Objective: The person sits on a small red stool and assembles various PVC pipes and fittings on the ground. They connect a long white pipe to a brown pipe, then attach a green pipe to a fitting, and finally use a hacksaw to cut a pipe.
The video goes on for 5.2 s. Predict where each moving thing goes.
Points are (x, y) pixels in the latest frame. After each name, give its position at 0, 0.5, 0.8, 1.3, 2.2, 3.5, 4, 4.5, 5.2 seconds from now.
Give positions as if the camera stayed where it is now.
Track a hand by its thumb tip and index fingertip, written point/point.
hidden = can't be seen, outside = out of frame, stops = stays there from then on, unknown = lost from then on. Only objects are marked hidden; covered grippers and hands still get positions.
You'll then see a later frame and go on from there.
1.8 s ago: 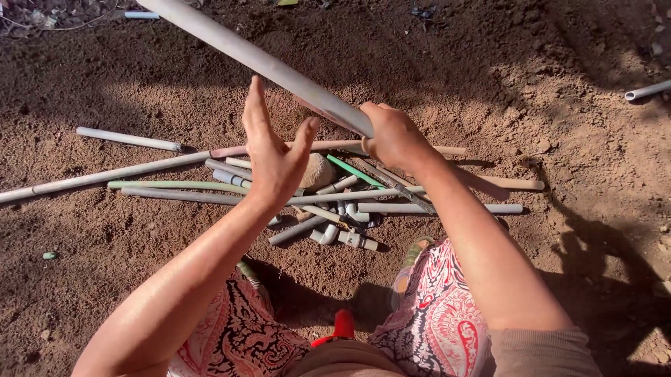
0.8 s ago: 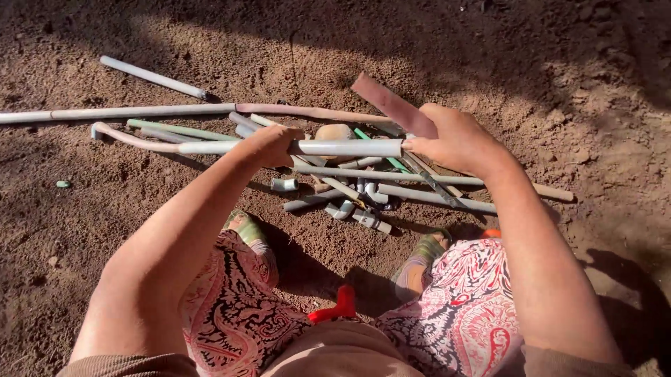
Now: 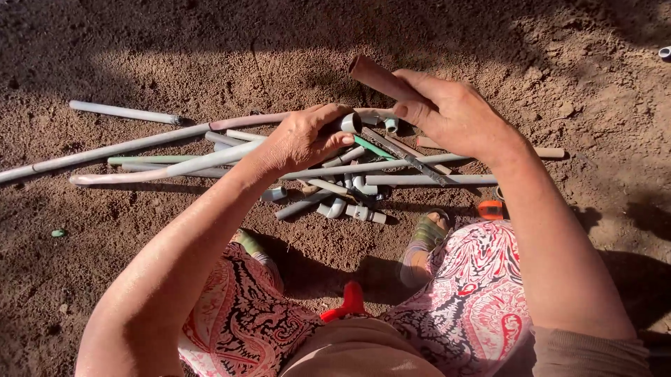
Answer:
white pipe with pink bent end: (208, 161) (217, 161) (219, 169) (231, 176) (231, 180) (226, 174) (219, 178) (222, 182) (216, 180)
reddish-brown flexible pipe: (430, 107) (530, 159) (525, 167) (513, 154) (502, 167) (489, 172) (483, 185) (497, 196) (367, 169)
left hand: (351, 135)/(353, 110) (351, 143)/(356, 116) (357, 158)/(360, 131) (365, 180)/(372, 154) (362, 190)/(368, 165) (357, 186)/(365, 159) (357, 192)/(366, 165) (357, 192)/(362, 167) (349, 185)/(345, 164)
right hand: (397, 108)/(391, 74) (384, 134)/(389, 124) (386, 150)/(378, 137) (386, 168)/(381, 169) (376, 171)/(377, 178) (365, 173)/(367, 171) (361, 184)/(365, 179) (361, 181)/(363, 178) (368, 181)/(370, 177)

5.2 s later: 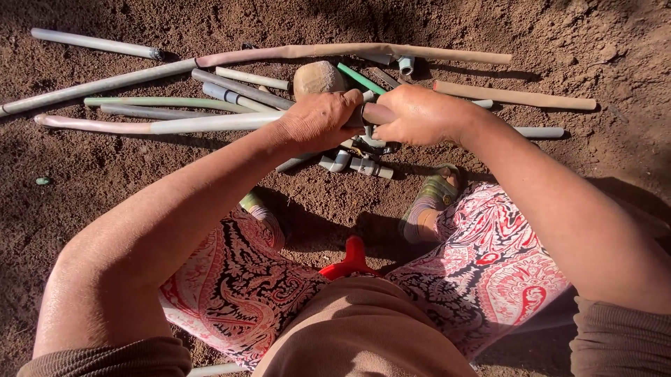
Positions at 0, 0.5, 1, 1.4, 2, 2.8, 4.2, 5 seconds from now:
white pipe with pink bent end: (199, 124) (200, 123) (208, 124) (203, 120) (196, 115) (192, 113) (187, 114) (188, 117)
reddish-brown flexible pipe: (383, 114) (580, 172) (543, 144) (549, 144) (580, 150) (559, 153) (529, 102) (537, 110)
left hand: (359, 133)/(355, 107) (363, 130)/(356, 107) (362, 129)/(358, 108) (363, 124)/(355, 105) (362, 105)/(353, 90) (360, 97)/(349, 81) (362, 92)/(348, 80) (354, 105)/(352, 83)
right hand: (383, 129)/(385, 124) (386, 128)/(383, 127) (387, 123)/(386, 120) (374, 126)/(379, 113) (365, 100)/(382, 114) (361, 90)/(375, 101) (361, 92)/(361, 88) (366, 97)/(360, 88)

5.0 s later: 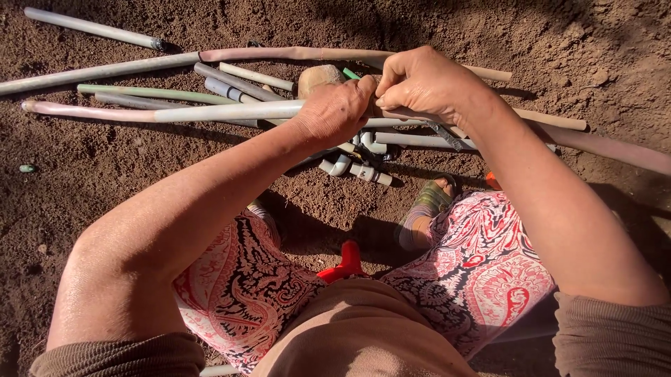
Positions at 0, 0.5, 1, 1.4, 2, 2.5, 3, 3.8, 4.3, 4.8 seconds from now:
white pipe with pink bent end: (201, 113) (201, 116) (212, 116) (200, 116) (171, 111) (191, 113) (161, 131) (177, 109) (159, 123) (159, 123)
reddish-brown flexible pipe: (545, 132) (542, 134) (532, 144) (542, 128) (483, 104) (461, 97) (396, 91) (379, 102) (375, 109) (383, 118)
gray pipe with long pinkish-tan hose: (200, 57) (200, 57) (200, 57) (200, 57) (200, 57) (200, 57) (200, 57) (200, 57) (200, 57) (211, 46)
left hand: (366, 111)/(366, 91) (363, 121)/(359, 107) (355, 127)/(347, 118) (371, 113)/(366, 106) (345, 110)/(341, 91) (357, 102)/(356, 95) (314, 96)/(308, 90) (315, 92)/(312, 92) (297, 72)/(288, 63) (275, 64)/(279, 47)
right hand: (382, 106)/(378, 98) (390, 107)/(380, 106) (393, 124)/(380, 111) (417, 103)/(418, 131) (380, 89)/(380, 106) (385, 96)/(384, 104) (429, 96)/(430, 92) (411, 113)/(429, 110) (409, 113)/(417, 106) (439, 103)/(440, 102)

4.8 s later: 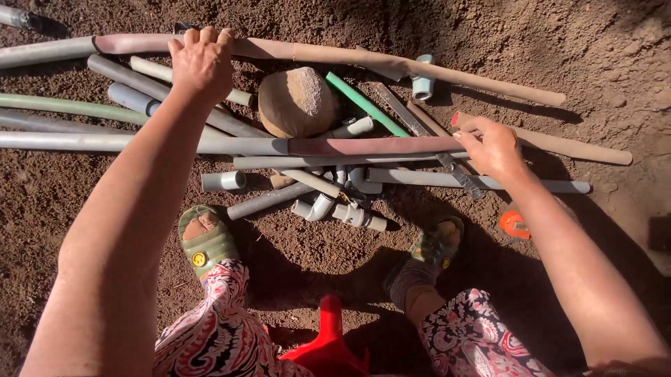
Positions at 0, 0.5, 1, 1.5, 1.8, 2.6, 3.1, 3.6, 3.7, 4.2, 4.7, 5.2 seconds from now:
gray pipe with long pinkish-tan hose: (100, 44) (226, 52) (382, 120) (357, 111) (399, 108) (447, 78) (453, 102) (458, 108) (467, 109) (473, 115) (532, 128) (524, 112)
short beige pipe: hidden hidden hidden hidden hidden (34, 102) (38, 114) (37, 119) (38, 123) (66, 122) (157, 114) (145, 129)
left hand: (221, 63)/(226, 35) (245, 67)/(230, 50) (401, 117)/(396, 90) (196, 129)/(185, 103) (212, 128)/(197, 106) (231, 107)/(222, 81) (231, 127)/(225, 99) (205, 134)/(185, 105) (192, 136)/(172, 112) (164, 125)/(136, 114) (231, 113)/(221, 114) (239, 136)/(221, 117)
right hand: (457, 136)/(457, 133) (456, 140)/(455, 142) (424, 99)/(423, 88) (510, 77)/(490, 82) (543, 67)/(532, 74) (478, 119)/(484, 110) (460, 115)/(471, 89) (465, 122)/(461, 106) (475, 120)/(474, 101) (490, 128)/(487, 99) (540, 131)/(555, 117) (473, 130)/(475, 104)

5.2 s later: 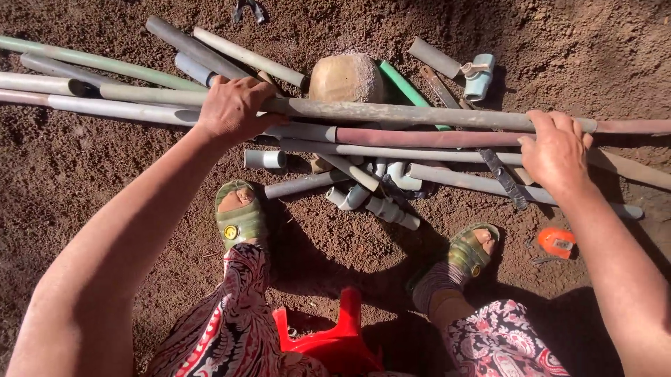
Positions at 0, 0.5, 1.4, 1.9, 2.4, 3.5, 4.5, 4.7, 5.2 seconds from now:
gray pipe with long pinkish-tan hose: (592, 126) (631, 142) (647, 152) outside outside outside stops
short beige pipe: (204, 99) (213, 94) (230, 106) (226, 112) (243, 113) (172, 234) (220, 160) (209, 152) (128, 195)
left hand: (288, 118)/(273, 97) (302, 121)/(277, 101) (282, 121)/(276, 96) (276, 122)/(269, 105) (295, 105)/(299, 86) (302, 201)/(322, 172) (299, 203)/(323, 158) (278, 201)/(305, 150) (265, 202)/(283, 154)
right hand: (525, 140)/(531, 112) (534, 148)/(540, 142) (537, 153)/(550, 145) (545, 156)/(552, 129) (561, 160)/(556, 128) (505, 279)/(506, 274) (546, 270)/(576, 265) (538, 251)/(579, 244) (539, 227)/(542, 229)

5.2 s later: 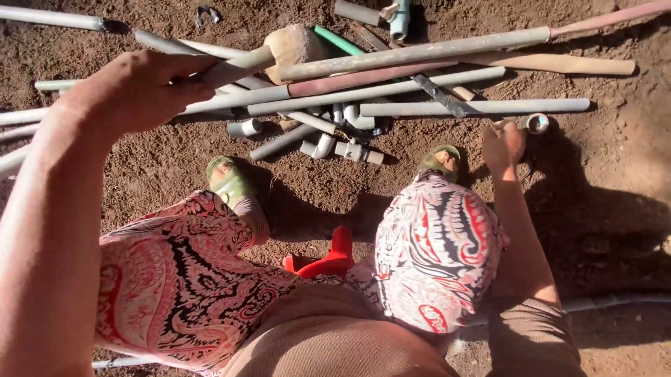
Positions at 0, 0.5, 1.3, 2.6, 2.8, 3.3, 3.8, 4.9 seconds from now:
short beige pipe: (131, 105) (129, 114) (148, 73) (137, 93) (150, 102) (143, 49) outside (209, 49)
hacksaw blade with taped handle: (414, 75) (416, 76) outside (345, 28) (368, 45) (358, 4) (385, 4) (418, 45)
left hand: (206, 92)/(216, 68) (207, 85)/(223, 65) (198, 10)/(207, 1) (226, 63)/(229, 32) (247, 75)/(249, 52) (256, 23)/(249, 2) outside outside
right hand: (489, 130)/(493, 131) (432, 110)/(437, 98) outside (344, 69)/(353, 70) (359, 97)/(361, 102) (349, 109)/(353, 100) (351, 123)/(351, 136) (357, 128)/(353, 120)

